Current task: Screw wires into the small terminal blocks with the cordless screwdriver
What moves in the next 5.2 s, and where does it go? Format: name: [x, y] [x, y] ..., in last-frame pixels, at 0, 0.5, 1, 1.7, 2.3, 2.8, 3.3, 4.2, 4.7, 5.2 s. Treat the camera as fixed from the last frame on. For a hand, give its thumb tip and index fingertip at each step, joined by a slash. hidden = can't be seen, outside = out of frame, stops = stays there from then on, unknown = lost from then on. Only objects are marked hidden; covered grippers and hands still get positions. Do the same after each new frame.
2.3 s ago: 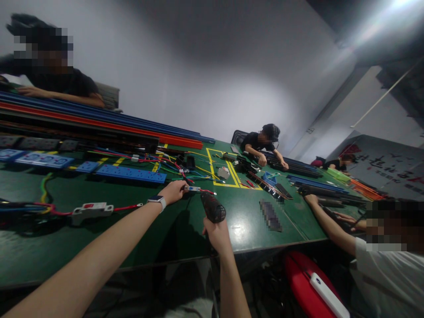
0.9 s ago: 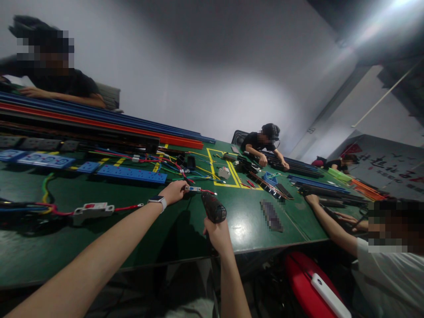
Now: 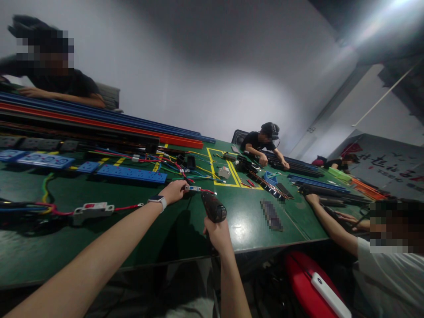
black cordless screwdriver: [214, 208] [214, 209] [214, 209] [214, 209] [214, 208] [214, 208] [214, 209] [223, 211] [235, 199] [242, 192]

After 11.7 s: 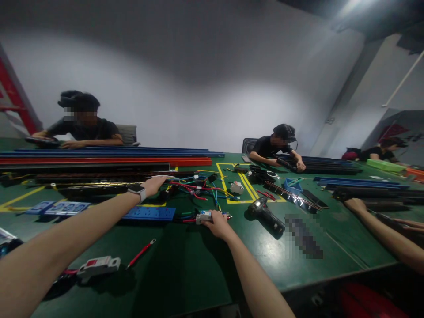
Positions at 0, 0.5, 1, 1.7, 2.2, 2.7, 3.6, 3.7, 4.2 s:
blue socket strip with wires: [109, 212] [110, 212] [86, 193] [19, 203] [56, 211] [86, 218] stops
grey terminal block with blue label and red lead: [205, 217] [205, 217] [196, 220] [164, 217] [130, 226] stops
black socket strip with colored wires: [106, 194] [106, 194] [106, 194] [106, 194] [106, 194] [105, 194] [107, 194] [109, 193] [117, 193]
right hand: [204, 221]/[207, 216] [204, 220]/[207, 217] [197, 222]/[200, 218] [164, 220]/[169, 218] [129, 230]/[139, 224] [125, 231]/[137, 221] [196, 221]/[189, 218] [208, 216]/[201, 215] [235, 194]/[236, 188]

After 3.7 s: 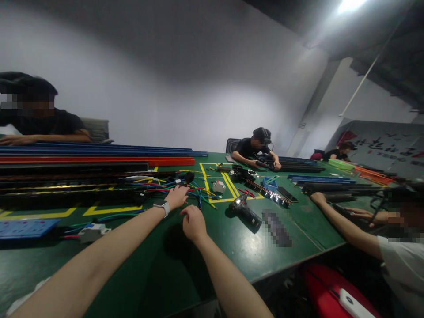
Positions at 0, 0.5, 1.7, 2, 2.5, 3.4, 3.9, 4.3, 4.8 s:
small grey terminal block: [218, 187] [219, 187] [209, 199] [205, 205] [204, 211] [202, 217] [202, 219] stops
black socket strip with colored wires: [66, 198] [76, 197] [75, 201] [73, 203] [77, 205] [79, 203] [77, 203] stops
left hand: [188, 196]/[190, 191] [190, 193]/[191, 194] [192, 207]/[197, 204] [193, 209]/[197, 206] [195, 213]/[198, 212] [196, 216]/[199, 213] [195, 224]/[202, 215] [200, 226]/[198, 224] [198, 224]/[195, 223]
right hand: [188, 216]/[181, 215] [217, 192]/[217, 186] [213, 202]/[212, 197] [208, 207]/[207, 203] [205, 210]/[204, 204] [201, 216]/[202, 211] [201, 219]/[203, 214] [204, 224]/[205, 219] [207, 232]/[203, 218]

